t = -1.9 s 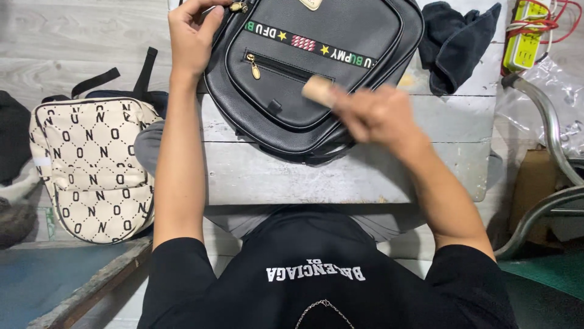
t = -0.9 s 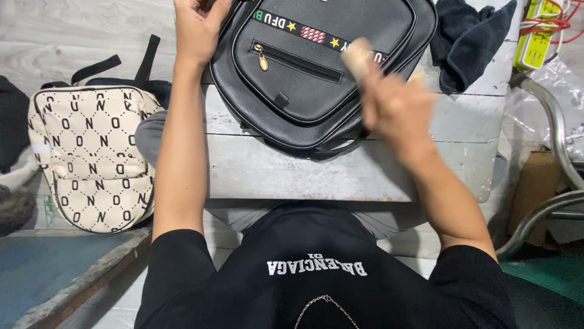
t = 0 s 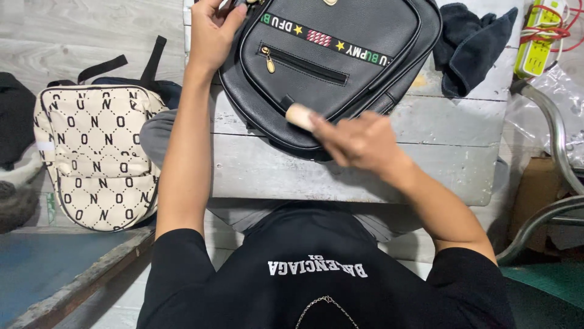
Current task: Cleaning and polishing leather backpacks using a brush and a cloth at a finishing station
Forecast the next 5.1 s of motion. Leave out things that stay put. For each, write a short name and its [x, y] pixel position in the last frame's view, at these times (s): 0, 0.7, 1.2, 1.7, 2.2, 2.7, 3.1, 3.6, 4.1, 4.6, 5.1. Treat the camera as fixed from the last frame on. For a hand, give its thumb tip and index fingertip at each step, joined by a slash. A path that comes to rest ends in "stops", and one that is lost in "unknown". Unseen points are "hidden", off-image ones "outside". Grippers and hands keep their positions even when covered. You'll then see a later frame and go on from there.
black leather backpack: [325, 61] [337, 65] stops
small wooden brush: [312, 122] [310, 119] [331, 95] [327, 100] [298, 101] [304, 43] [294, 47] [306, 15] [328, 7] outside outside
left hand: [245, 7]/[243, 5] [267, 23]/[266, 6] [267, 22]/[265, 7] [266, 22]/[265, 7] [257, 14]/[268, 7] [252, 10]/[262, 12] [247, 8]/[251, 24] [250, 9]/[259, 12] [250, 10]/[262, 3] [251, 10]/[263, 0] [263, 17]/[271, 5]
right hand: [328, 132]/[313, 119] [319, 128]/[309, 112] [336, 107]/[333, 90] [338, 106]/[325, 87] [309, 116]/[299, 97] [326, 62]/[306, 35] [306, 72]/[290, 44] [318, 34]/[307, 6] [355, 18]/[353, 18] [363, 16]/[365, 13] outside

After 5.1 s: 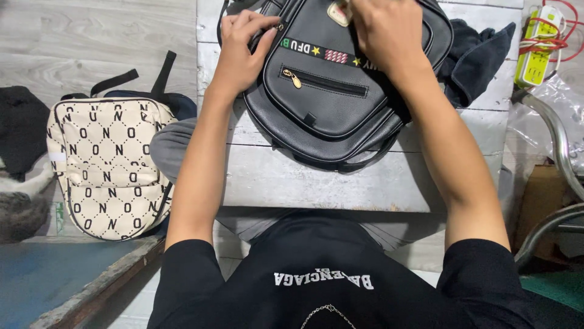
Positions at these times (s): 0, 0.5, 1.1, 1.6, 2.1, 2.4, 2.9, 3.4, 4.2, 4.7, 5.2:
small wooden brush: [357, 5] [345, 5] [350, 5] [304, 58] [329, 22] [321, 29] [295, 75] [305, 49] [348, 33] [332, 96] [376, 73]
left hand: [273, 31]/[280, 20] [274, 32]/[271, 29] [271, 34]/[268, 33] [270, 34]/[263, 33] [258, 32]/[263, 32] [260, 32]/[263, 34] [259, 31]/[261, 32] [259, 32]/[261, 34] [258, 32]/[261, 33] [258, 31]/[261, 33] [263, 30]/[265, 32]
right hand: [350, 10]/[354, 3] [338, 22]/[335, 2] [346, 21]/[349, 13] [323, 69]/[309, 49] [334, 53]/[321, 24] [325, 51]/[321, 34] [312, 85]/[295, 70] [314, 68]/[303, 46] [349, 59]/[343, 33] [351, 103]/[330, 83] [384, 90]/[380, 75]

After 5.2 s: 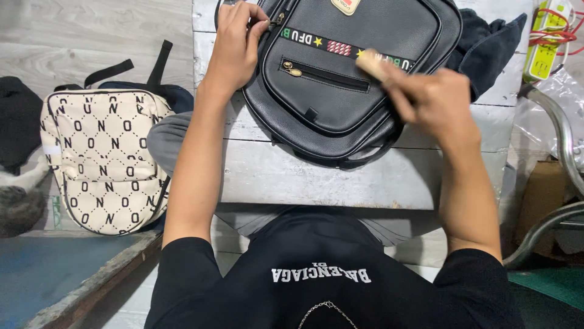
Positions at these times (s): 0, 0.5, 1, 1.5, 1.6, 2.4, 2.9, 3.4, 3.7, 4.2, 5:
small wooden brush: [380, 69] [355, 92] [335, 118] [344, 102] [334, 116] [393, 56] [395, 56] [392, 55] [335, 114] [336, 117] [303, 104]
left hand: [262, 23]/[264, 26] [272, 25]/[277, 23] [269, 24]/[270, 27] [270, 26]/[265, 27] [270, 25]/[265, 27] [272, 26]/[275, 22] [273, 27]/[271, 28] stops
right hand: [388, 87]/[384, 72] [366, 103]/[355, 85] [349, 123]/[337, 109] [358, 110]/[348, 98] [349, 120]/[338, 108] [395, 71]/[393, 55] [395, 72]/[393, 57] [393, 72]/[390, 58] [352, 117]/[347, 112] [355, 124]/[342, 112] [315, 122]/[304, 95]

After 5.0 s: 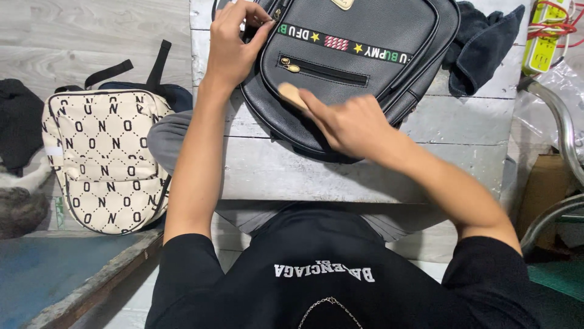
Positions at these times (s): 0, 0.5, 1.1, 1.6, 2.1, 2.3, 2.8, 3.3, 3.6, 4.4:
small wooden brush: [300, 100] [356, 108] [344, 108] [333, 32] [305, 46] [294, 52] [352, 8] [356, 69] [381, 44] [294, 60]
left hand: [270, 21]/[264, 23] [269, 19]/[265, 21] [266, 20]/[264, 19] [267, 20]/[266, 26] [268, 22]/[264, 31] [265, 24]/[264, 28] [258, 30]/[261, 26] [259, 30]/[256, 27] [262, 28]/[254, 30] [262, 21]/[258, 29]
right hand: [313, 118]/[302, 91] [366, 121]/[356, 97] [369, 117]/[352, 93] [351, 51]/[335, 40] unknown

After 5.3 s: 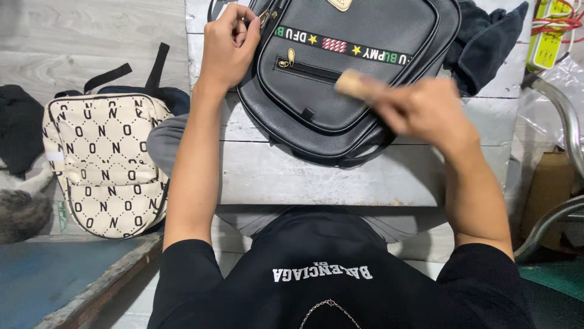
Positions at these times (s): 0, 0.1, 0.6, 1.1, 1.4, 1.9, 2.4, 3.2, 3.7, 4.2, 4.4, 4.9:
small wooden brush: [361, 89] [398, 46] [367, 82] [342, 113] [367, 82] [340, 104] [343, 112] [339, 103] [337, 29] [301, 53] [286, 62] [320, 35]
left hand: [257, 19]/[255, 28] [258, 20]/[255, 28] [265, 23]/[269, 12] [256, 10]/[254, 19] [257, 16]/[257, 21] [253, 21]/[256, 20] [252, 24]/[256, 21] [250, 23]/[256, 20] [251, 25]/[257, 22] [253, 23]/[253, 20] stops
right hand: [377, 103]/[363, 87] [400, 73]/[391, 58] [385, 93]/[371, 76] [363, 120]/[348, 103] [378, 94]/[369, 76] [365, 109]/[346, 95] [364, 112]/[344, 99] [365, 104]/[344, 90] [359, 60]/[339, 43] unknown

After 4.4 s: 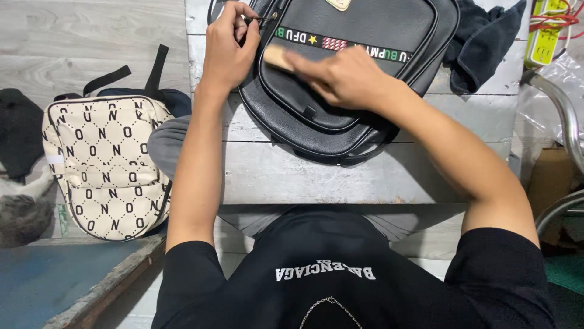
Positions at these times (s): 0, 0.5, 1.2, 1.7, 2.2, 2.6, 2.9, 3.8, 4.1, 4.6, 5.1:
small wooden brush: [287, 61] [321, 34] [370, 77] [340, 100] [276, 87] [315, 68] [345, 82] [344, 116] [386, 55] [323, 68] hidden
right hand: [315, 72]/[290, 47] [344, 62]/[308, 38] [388, 101]/[371, 77] [362, 130]/[346, 90] [314, 102]/[280, 72] [348, 77]/[315, 49] [368, 102]/[352, 74] [373, 125]/[352, 100] [403, 83]/[388, 47] [348, 81]/[325, 55] unknown

